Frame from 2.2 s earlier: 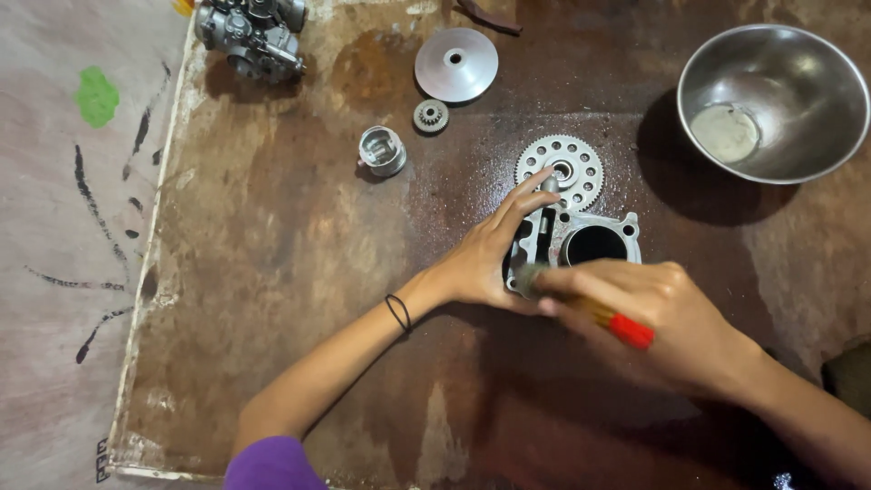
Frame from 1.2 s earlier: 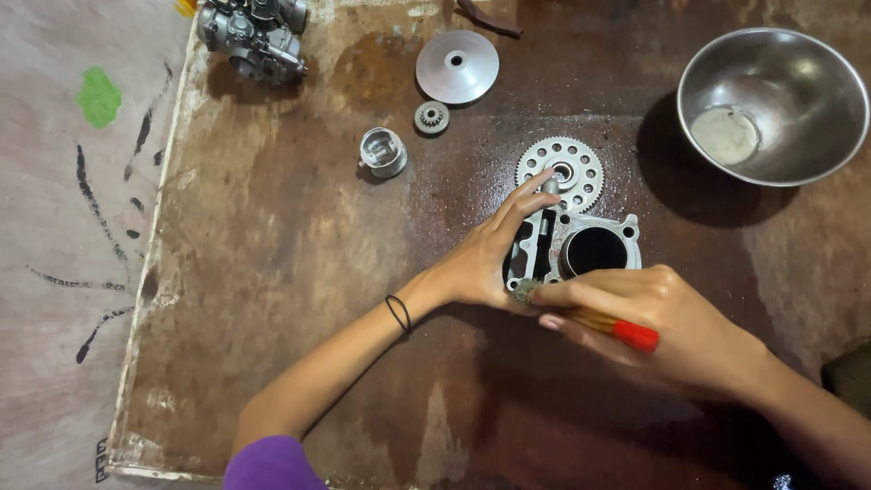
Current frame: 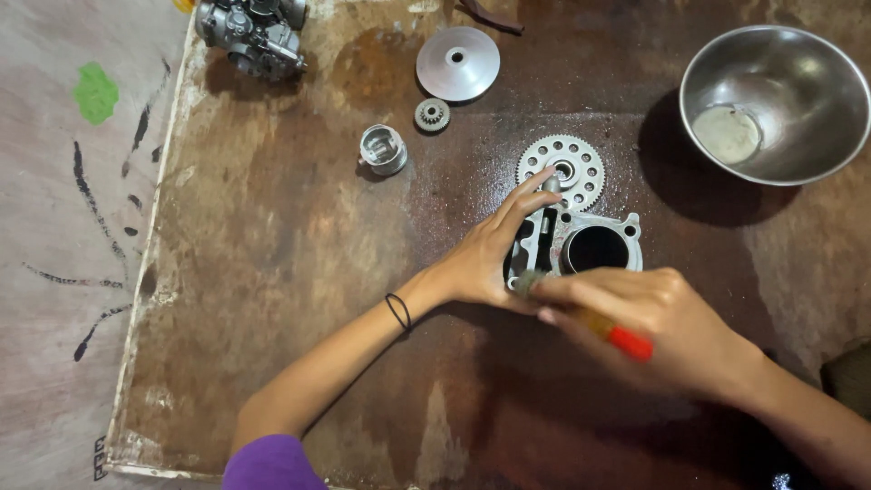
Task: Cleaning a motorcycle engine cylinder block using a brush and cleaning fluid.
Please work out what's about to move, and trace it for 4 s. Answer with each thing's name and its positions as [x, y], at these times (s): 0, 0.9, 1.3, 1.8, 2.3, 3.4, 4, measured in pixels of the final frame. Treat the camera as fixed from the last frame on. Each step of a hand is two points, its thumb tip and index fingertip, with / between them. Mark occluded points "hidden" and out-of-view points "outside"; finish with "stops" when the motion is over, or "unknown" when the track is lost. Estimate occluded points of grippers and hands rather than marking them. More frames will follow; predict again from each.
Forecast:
wooden paintbrush with red tip: [582, 314] [591, 307] [585, 323] [658, 284] [677, 255] [628, 234] [632, 237]
right hand: [557, 312]/[546, 287] [561, 313]/[546, 282] [561, 338]/[543, 313] [591, 282]/[581, 255] [624, 267]/[603, 237] [616, 251]/[612, 232] [623, 271]/[611, 252]

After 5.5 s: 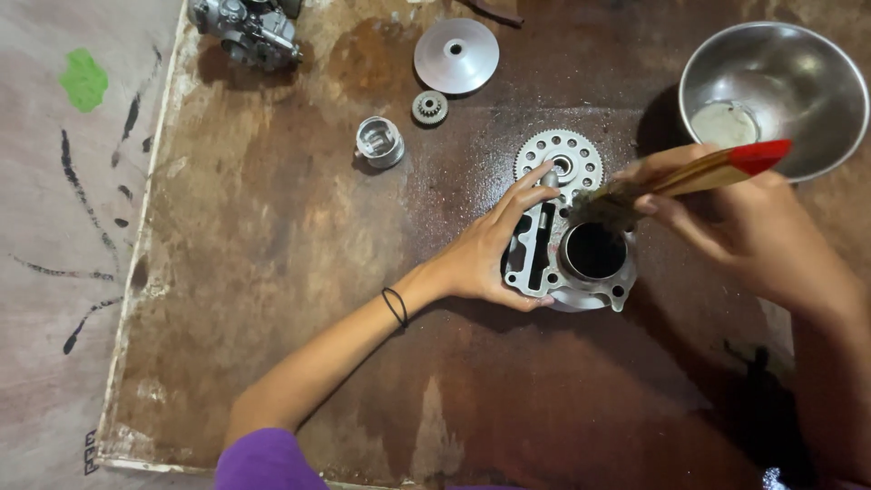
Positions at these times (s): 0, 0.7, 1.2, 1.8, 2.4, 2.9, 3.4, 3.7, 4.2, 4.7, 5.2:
wooden paintbrush with red tip: [678, 181] [781, 72] [795, 81] [648, 197] [605, 224] [600, 262] [594, 268] [598, 274] [604, 277] [597, 271] [645, 199]
left hand: [544, 305]/[556, 191] [544, 306]/[557, 192] [545, 306]/[558, 193] [544, 308]/[541, 169] [534, 311]/[544, 171] [533, 310]/[541, 168] [534, 313]/[545, 171] stops
right hand: [655, 197]/[644, 173] [758, 83]/[764, 77] [763, 96]/[770, 90] [628, 205]/[619, 185] [583, 250]/[560, 216] [573, 271]/[559, 242] [573, 300]/[547, 268] [576, 302]/[555, 274] [586, 284]/[559, 254] [587, 299]/[555, 253] [627, 224]/[611, 194]

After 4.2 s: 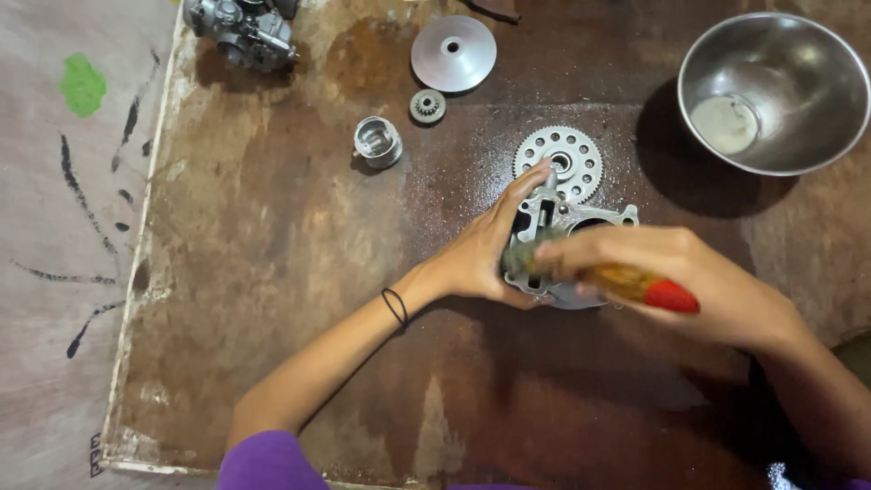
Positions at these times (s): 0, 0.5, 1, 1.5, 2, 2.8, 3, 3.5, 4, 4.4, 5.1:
wooden paintbrush with red tip: [602, 276] [594, 270] [642, 197] [656, 173] [681, 158] [692, 178] [691, 179] [690, 171] [713, 183] [708, 196] [735, 178]
right hand: [584, 283]/[556, 253] [585, 298]/[552, 252] [625, 222]/[609, 192] [636, 209]/[620, 186] [651, 183]/[641, 168] [660, 203]/[650, 192] [663, 206]/[652, 192] [661, 205]/[653, 188] [670, 213]/[664, 192] [659, 224]/[649, 200] [666, 205]/[666, 188]

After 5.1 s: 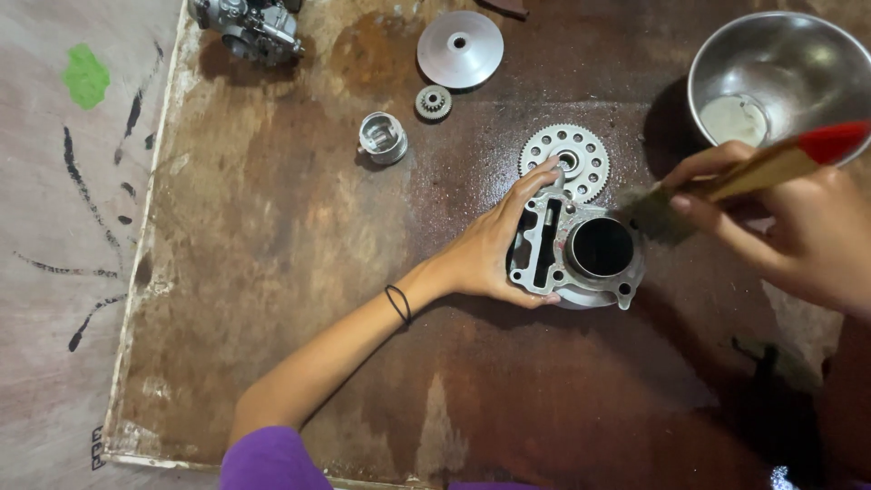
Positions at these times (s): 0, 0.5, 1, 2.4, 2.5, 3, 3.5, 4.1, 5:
wooden paintbrush with red tip: [746, 177] [725, 144] [696, 167] [642, 239] [637, 271] [643, 255] [662, 255] [662, 215] [686, 231]
right hand: [675, 204]/[675, 187] [671, 202]/[660, 181] [663, 208]/[647, 179] [588, 253]/[581, 243] [587, 265]/[582, 254] [592, 276]/[588, 269] [607, 283]/[593, 269] [614, 230]/[616, 211] [645, 262]/[646, 243]

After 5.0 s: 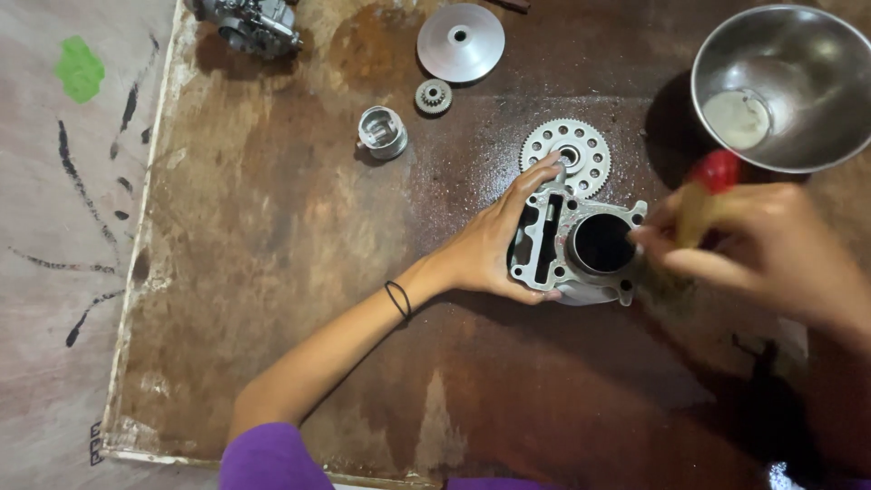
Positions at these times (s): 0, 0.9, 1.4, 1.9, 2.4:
wooden paintbrush with red tip: [689, 229] [696, 210] [702, 207] [630, 224] [647, 216]
right hand: [647, 260]/[648, 240] [634, 248]/[628, 219] [641, 226]/[657, 208] [620, 252]/[635, 231] [646, 236]/[635, 220]

